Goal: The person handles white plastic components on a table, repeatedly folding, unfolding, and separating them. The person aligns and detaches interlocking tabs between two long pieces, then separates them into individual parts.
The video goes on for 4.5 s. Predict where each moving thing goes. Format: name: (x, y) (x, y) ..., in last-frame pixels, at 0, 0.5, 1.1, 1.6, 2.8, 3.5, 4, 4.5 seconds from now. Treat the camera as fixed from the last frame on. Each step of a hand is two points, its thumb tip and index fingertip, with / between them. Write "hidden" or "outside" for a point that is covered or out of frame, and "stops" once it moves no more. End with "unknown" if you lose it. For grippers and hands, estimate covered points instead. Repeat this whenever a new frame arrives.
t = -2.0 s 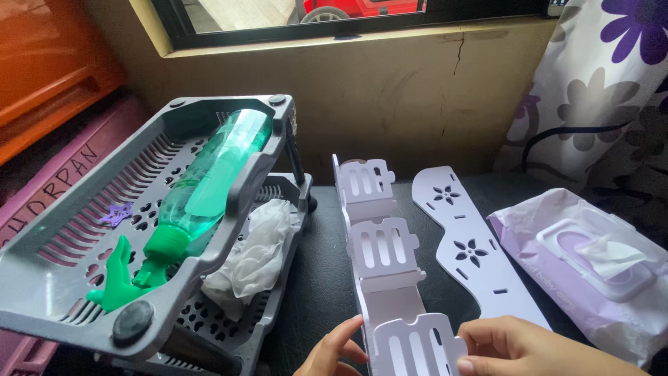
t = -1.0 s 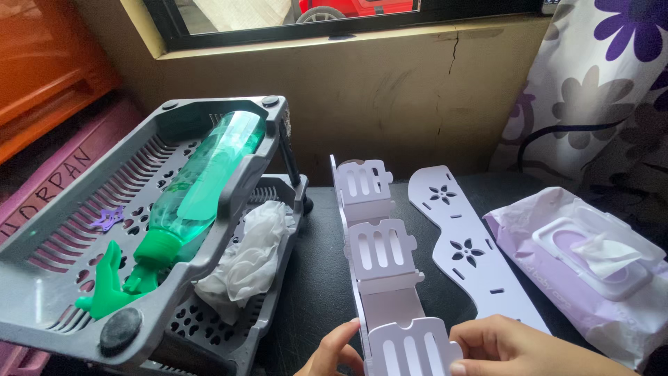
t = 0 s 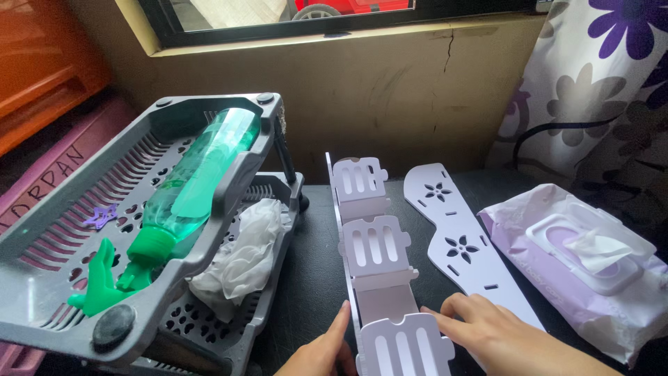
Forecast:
left hand: (347, 363)/(344, 300) (350, 360)/(349, 295) (341, 357)/(347, 297) (346, 365)/(346, 293) (311, 205)/(317, 192) (332, 201)/(334, 181) (336, 202)/(338, 181) (328, 202)/(335, 185)
right hand: (464, 348)/(433, 328) (456, 371)/(431, 334) (471, 374)/(424, 308) outside/(416, 304) (432, 182)/(410, 187) (399, 187)/(388, 180) (396, 187)/(388, 179) (406, 182)/(396, 177)

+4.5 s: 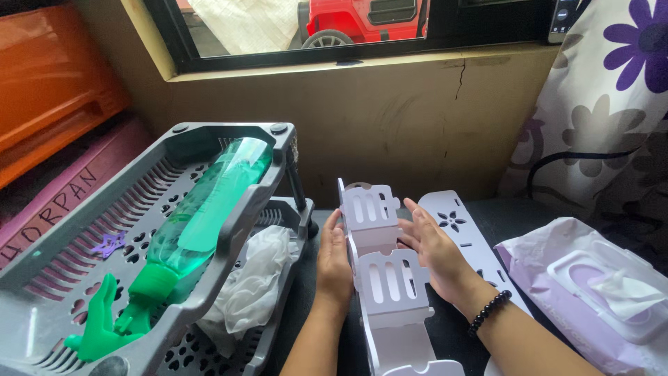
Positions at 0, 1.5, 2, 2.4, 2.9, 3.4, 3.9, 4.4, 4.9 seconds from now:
white plastic organizer with slotted dividers: (389, 284) (392, 298) (390, 296) (391, 293) (392, 294) (391, 293) (391, 291) (385, 291) (388, 283)
white wavy side panel with flower cutouts: (482, 269) (482, 269) (482, 269) (482, 269) (482, 269) (466, 281) (460, 264) (425, 291) (419, 273)
left hand: (337, 230)/(343, 211) (357, 334)/(345, 287) (358, 347)/(344, 307) (359, 344)/(344, 294) (351, 324)/(344, 304) (350, 319)/(343, 301) (362, 325)/(343, 296) (365, 285)/(336, 260) (373, 302)/(349, 265)
right hand: (417, 212)/(406, 205) (452, 332)/(446, 309) (469, 365)/(431, 341) (459, 366)/(427, 343) (454, 302)/(470, 245) (446, 306)/(469, 249) (451, 259)/(455, 250) (428, 250)/(405, 246) (417, 259)/(414, 236)

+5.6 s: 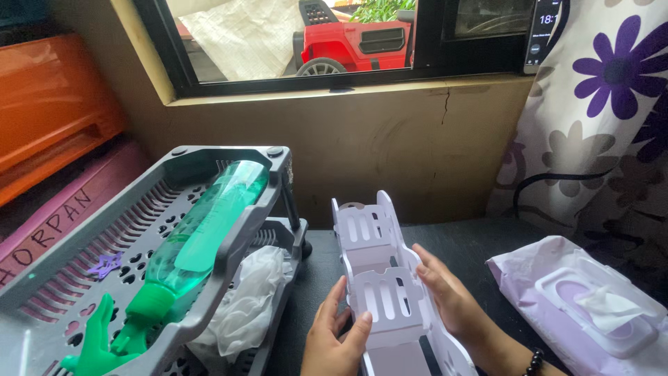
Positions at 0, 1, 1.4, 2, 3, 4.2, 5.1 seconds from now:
white wavy side panel with flower cutouts: (417, 287) (426, 286) (429, 284) (438, 284) (431, 288) (423, 284) (420, 282)
right hand: (420, 270)/(412, 253) (429, 273)/(413, 253) (438, 266)/(415, 253) (443, 262)/(424, 246) (427, 270)/(412, 248) (421, 265)/(404, 247) (417, 263)/(397, 245)

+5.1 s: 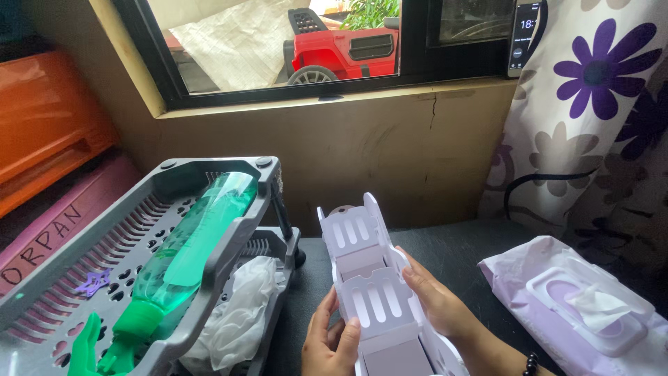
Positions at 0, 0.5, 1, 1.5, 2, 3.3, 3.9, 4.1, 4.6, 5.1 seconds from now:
white wavy side panel with flower cutouts: (408, 288) (408, 289) (410, 290) (411, 291) (413, 290) (419, 300) stops
left hand: (353, 320)/(332, 287) (354, 320)/(335, 286) (355, 323)/(335, 286) (361, 319)/(337, 284) (355, 309)/(339, 284) outside/(437, 356) outside/(436, 355) outside/(437, 356) (393, 346)/(336, 285) (358, 316)/(339, 281)
right hand: (407, 268)/(388, 251) (408, 269)/(391, 254) (407, 270)/(395, 262) (409, 272)/(401, 265) (421, 264)/(393, 257) (472, 321)/(424, 303) (482, 322)/(425, 306) (482, 320)/(424, 306) (479, 282)/(432, 280) (450, 270)/(402, 261)

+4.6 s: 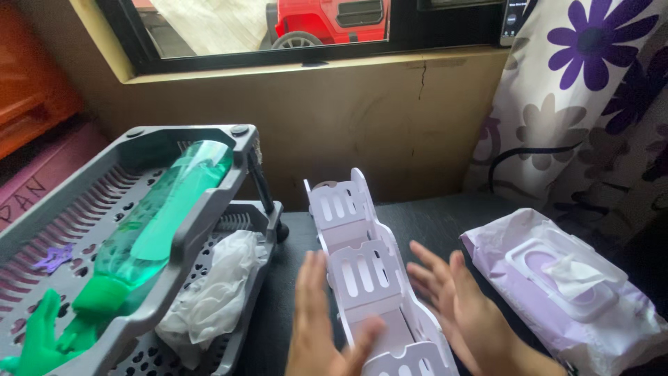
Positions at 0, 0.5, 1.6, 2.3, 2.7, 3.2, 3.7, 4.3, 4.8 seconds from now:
white plastic organizer with slotted dividers: (367, 282) (368, 283) (368, 291) (361, 274) (362, 271) (361, 270) (360, 268) (369, 286) (375, 302)
white wavy side panel with flower cutouts: (401, 274) (398, 274) (400, 279) (392, 261) (392, 258) (390, 258) (389, 257) (400, 273) (405, 290)
left hand: (374, 320)/(316, 261) (338, 291)/(320, 256) (317, 227)/(290, 221) (341, 225)/(314, 206) (342, 226)/(315, 204) (300, 214)/(311, 197) (305, 212)/(316, 194) (274, 223)/(294, 211) (322, 342)/(328, 294)
right hand: (461, 254)/(415, 253) (432, 242)/(385, 235) (397, 215)/(386, 209) (370, 220)/(366, 195) (371, 222)/(365, 194) (392, 202)/(364, 195) (388, 201)/(362, 194) (440, 180)/(408, 186) (451, 295)/(405, 275)

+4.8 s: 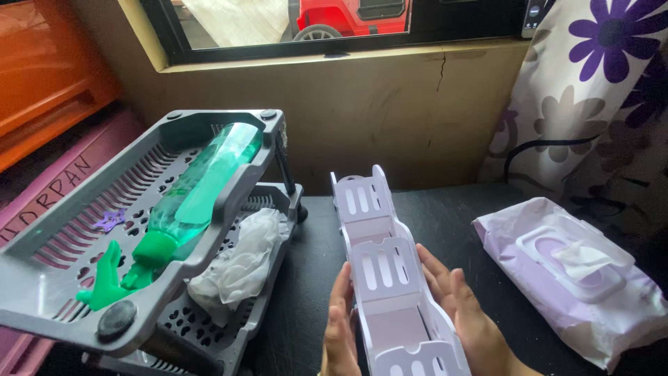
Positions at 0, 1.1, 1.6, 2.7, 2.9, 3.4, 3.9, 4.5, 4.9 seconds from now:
white plastic organizer with slotted dividers: (386, 277) (388, 283) (385, 283) (386, 280) (386, 277) (391, 231) (384, 232) (392, 238) (406, 277)
white wavy side panel with flower cutouts: (415, 267) (418, 277) (414, 277) (415, 272) (415, 269) (425, 222) (419, 223) (428, 230) (451, 276)
left hand: (338, 305)/(342, 269) outside/(351, 293) outside/(348, 291) (343, 267)/(350, 243) (349, 265)/(349, 241) (350, 222)/(349, 195) (343, 204)/(337, 201) (360, 232)/(359, 202) (356, 238)/(379, 242)
right hand: (459, 269)/(416, 253) outside/(432, 280) outside/(424, 281) (434, 244)/(402, 233) (428, 244)/(402, 235) (434, 207)/(415, 180) (429, 209)/(416, 194) (432, 208)/(412, 185) (392, 235)/(421, 185)

